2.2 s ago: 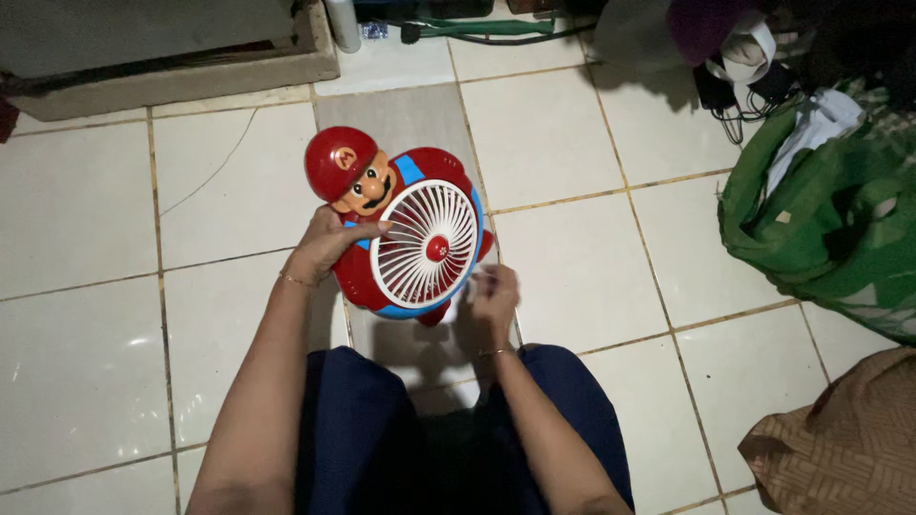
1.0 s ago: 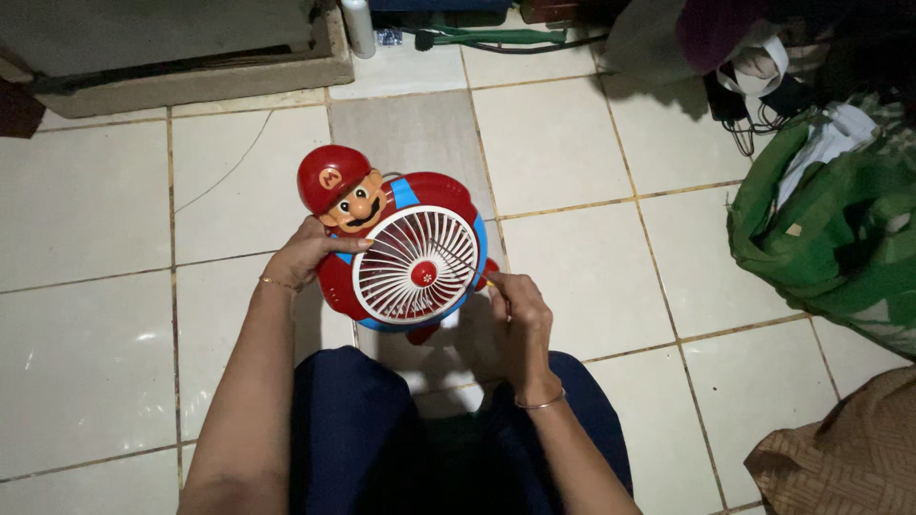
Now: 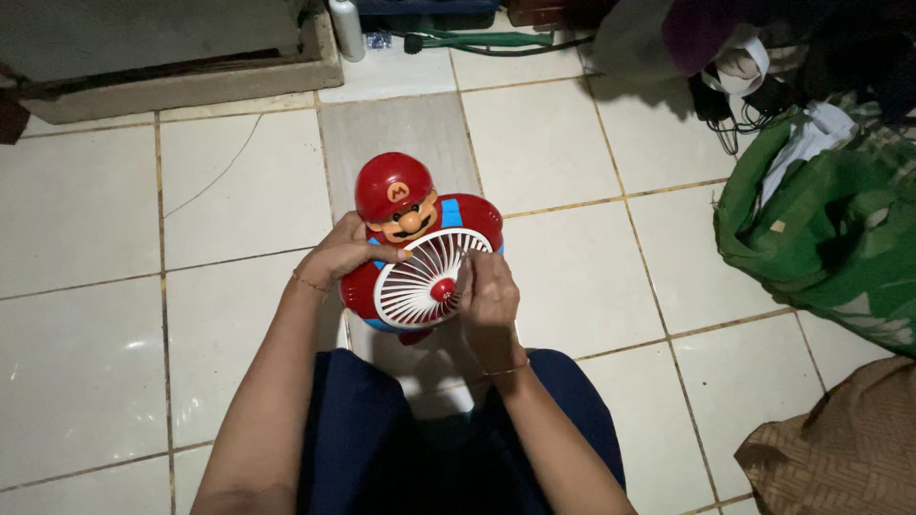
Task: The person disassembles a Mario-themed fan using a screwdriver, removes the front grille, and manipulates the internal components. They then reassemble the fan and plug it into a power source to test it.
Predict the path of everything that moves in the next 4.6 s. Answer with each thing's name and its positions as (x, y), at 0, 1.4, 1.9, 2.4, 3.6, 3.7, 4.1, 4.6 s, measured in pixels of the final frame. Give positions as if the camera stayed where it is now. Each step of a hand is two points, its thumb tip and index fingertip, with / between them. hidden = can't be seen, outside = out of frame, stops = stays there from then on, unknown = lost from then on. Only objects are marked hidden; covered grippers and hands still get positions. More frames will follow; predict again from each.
screwdriver with yellow and red handle: (471, 259) (524, 291) (498, 272) (483, 261) (508, 278) (519, 283) (523, 280) (531, 259)
left hand: (405, 261)/(406, 231) (398, 247)/(397, 207) (365, 248)/(355, 216) (369, 249)/(359, 215) (403, 234)/(383, 186) (405, 236)/(386, 189) (411, 229)/(386, 190) (396, 254)/(391, 206)
right hand: (471, 259)/(468, 259) (525, 294)/(526, 287) (503, 280)/(500, 273) (483, 272)/(485, 268) (513, 282)/(514, 274) (522, 286)/(523, 278) (527, 292)/(525, 276) (499, 266)/(514, 244)

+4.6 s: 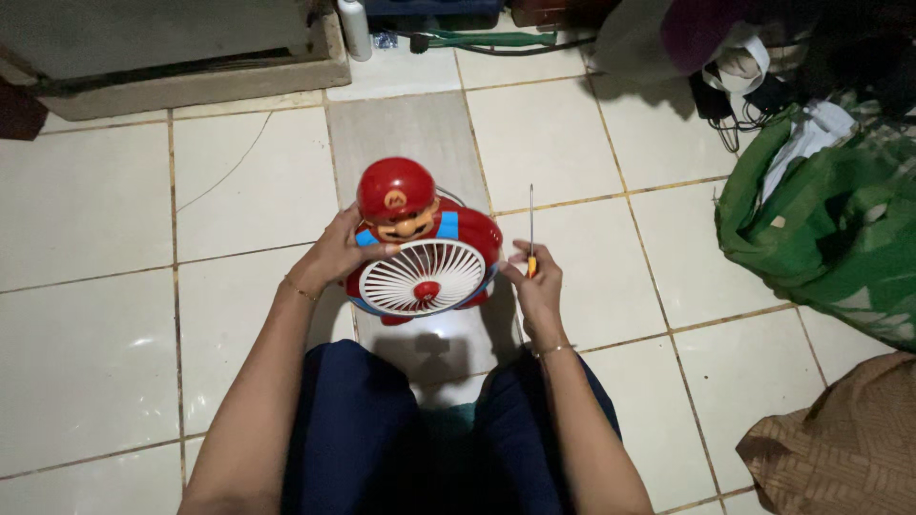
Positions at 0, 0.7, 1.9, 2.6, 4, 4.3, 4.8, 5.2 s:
red Mario-themed fan: (422, 255) (431, 272) (418, 268) (404, 269) stops
screwdriver with yellow and red handle: (531, 257) (501, 292) (442, 322) (437, 345) (421, 242) (422, 244) (419, 252) (426, 253)
left hand: (398, 252)/(394, 205) (442, 275)/(377, 216) (410, 292)/(392, 271) (361, 319)/(373, 290) (379, 301)/(384, 287) (377, 298)/(382, 282) (373, 300)/(380, 287) (370, 297)/(373, 285)
right hand: (499, 264)/(514, 243) (461, 302)/(485, 281) (430, 345)/(438, 334) (431, 363)/(436, 343) (409, 261)/(424, 248) stops

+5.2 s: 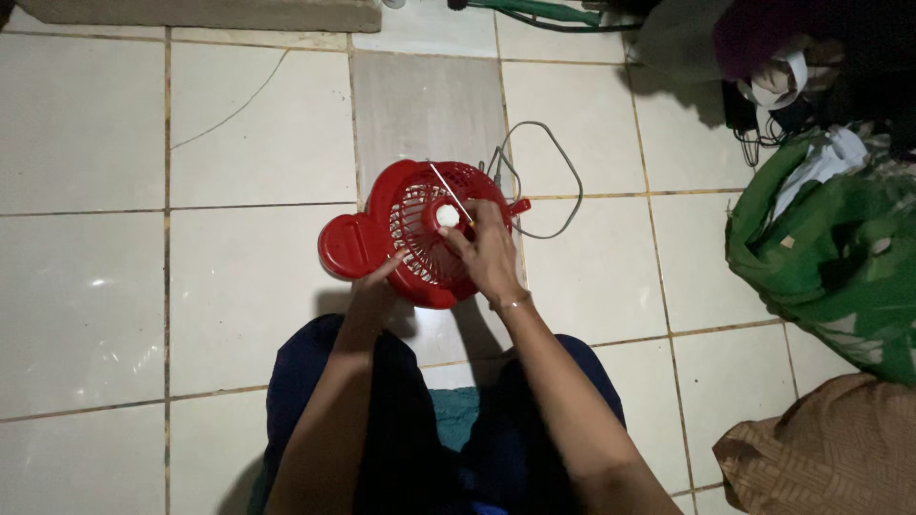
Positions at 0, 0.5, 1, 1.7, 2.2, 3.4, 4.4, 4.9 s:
screwdriver with yellow and red handle: (468, 217) (494, 319) (482, 321) (466, 297) (451, 310) (452, 310) (452, 306) (449, 301)
left hand: (394, 256)/(395, 245) (396, 249)/(396, 231) (401, 271)/(396, 251) (422, 297)/(418, 277) (422, 291)/(419, 266) (424, 291)/(420, 275) (423, 286)/(411, 267) (424, 285)/(418, 267)
right hand: (445, 228)/(468, 208) (501, 336)/(498, 323) (485, 333)/(483, 323) (464, 302)/(473, 293) (464, 308)/(469, 315) (468, 307)/(466, 318) (464, 297)/(473, 305) (459, 316)/(462, 300)

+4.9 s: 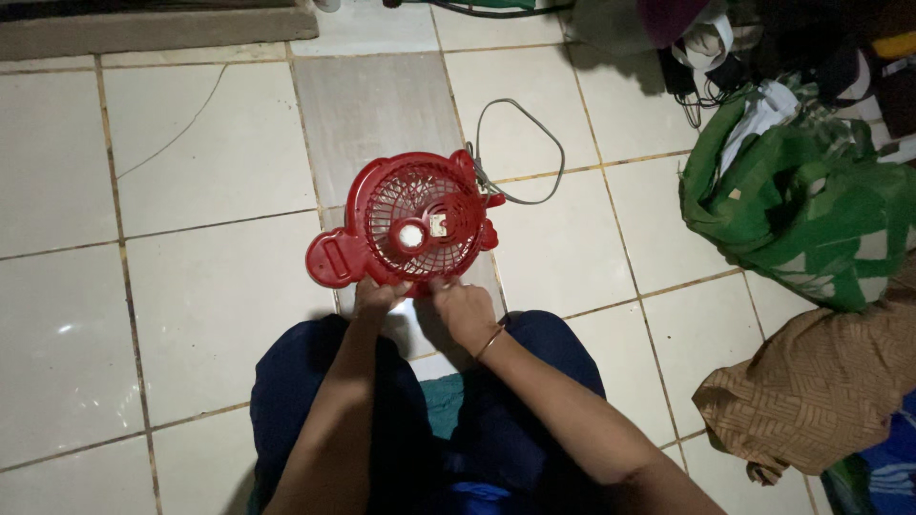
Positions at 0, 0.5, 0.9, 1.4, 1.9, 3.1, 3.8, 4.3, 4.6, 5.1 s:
right hand: (447, 306)/(448, 291) (454, 290)/(457, 289) (451, 297)/(447, 307) (438, 307)/(436, 300) (461, 288)/(464, 293) (447, 290)/(448, 303) (445, 299)/(452, 297) (448, 288)/(460, 295) (435, 308)/(433, 308) (459, 291)/(457, 300)

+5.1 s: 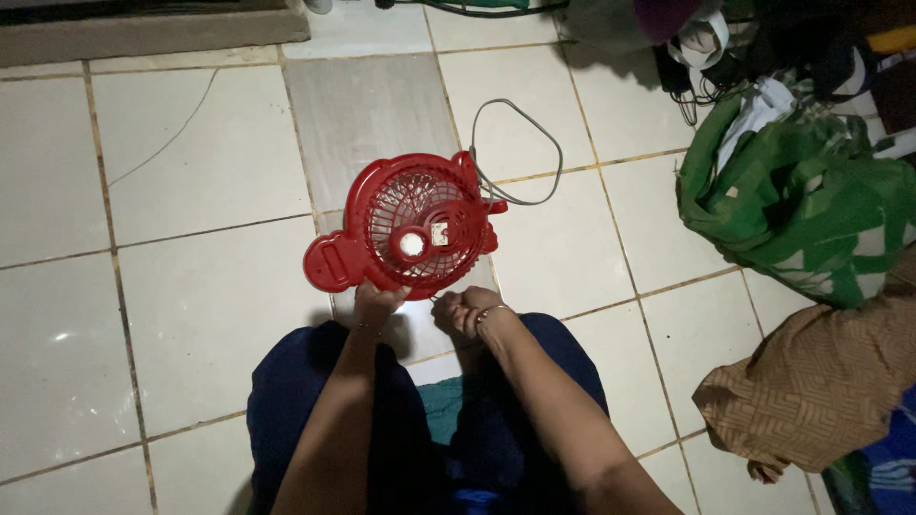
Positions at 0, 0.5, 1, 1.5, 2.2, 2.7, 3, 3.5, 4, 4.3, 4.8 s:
screwdriver with yellow and red handle: (438, 302) (442, 294) (463, 293) (468, 287) (487, 292) (473, 301) (476, 295) (473, 284) (461, 285) stops
left hand: (407, 285)/(389, 269) (406, 288)/(392, 277) (416, 299)/(402, 304) (383, 279)/(340, 251) (420, 296)/(415, 285) (420, 295)/(409, 291) (417, 292)/(405, 286) (417, 294)/(406, 289) (418, 292)/(407, 284) stops
right hand: (456, 294)/(455, 302) (450, 304)/(453, 296) (461, 295)/(461, 292) (466, 295)/(469, 289) (490, 298)/(485, 291) (484, 303)/(480, 300) (481, 302)/(479, 297) (477, 295)/(472, 286) (466, 297)/(472, 286) (467, 288)/(474, 280) (462, 284)/(467, 273)

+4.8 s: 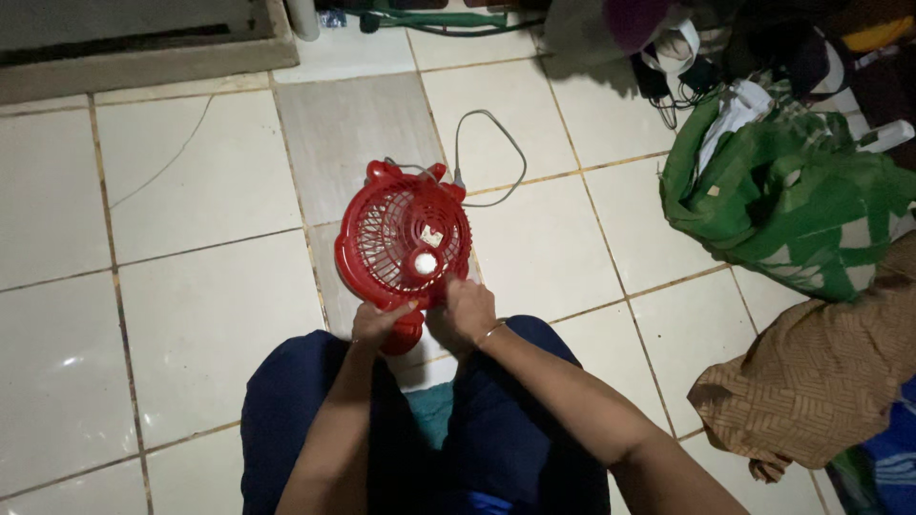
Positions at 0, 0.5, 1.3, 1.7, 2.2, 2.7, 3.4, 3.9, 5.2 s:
right hand: (451, 299)/(456, 288) (455, 306)/(455, 302) (452, 287)/(464, 284) (458, 301)/(466, 297) (463, 318)/(459, 313) (459, 320)/(456, 315) (447, 321)/(453, 309) (450, 295)/(453, 308) (450, 304)/(450, 316)

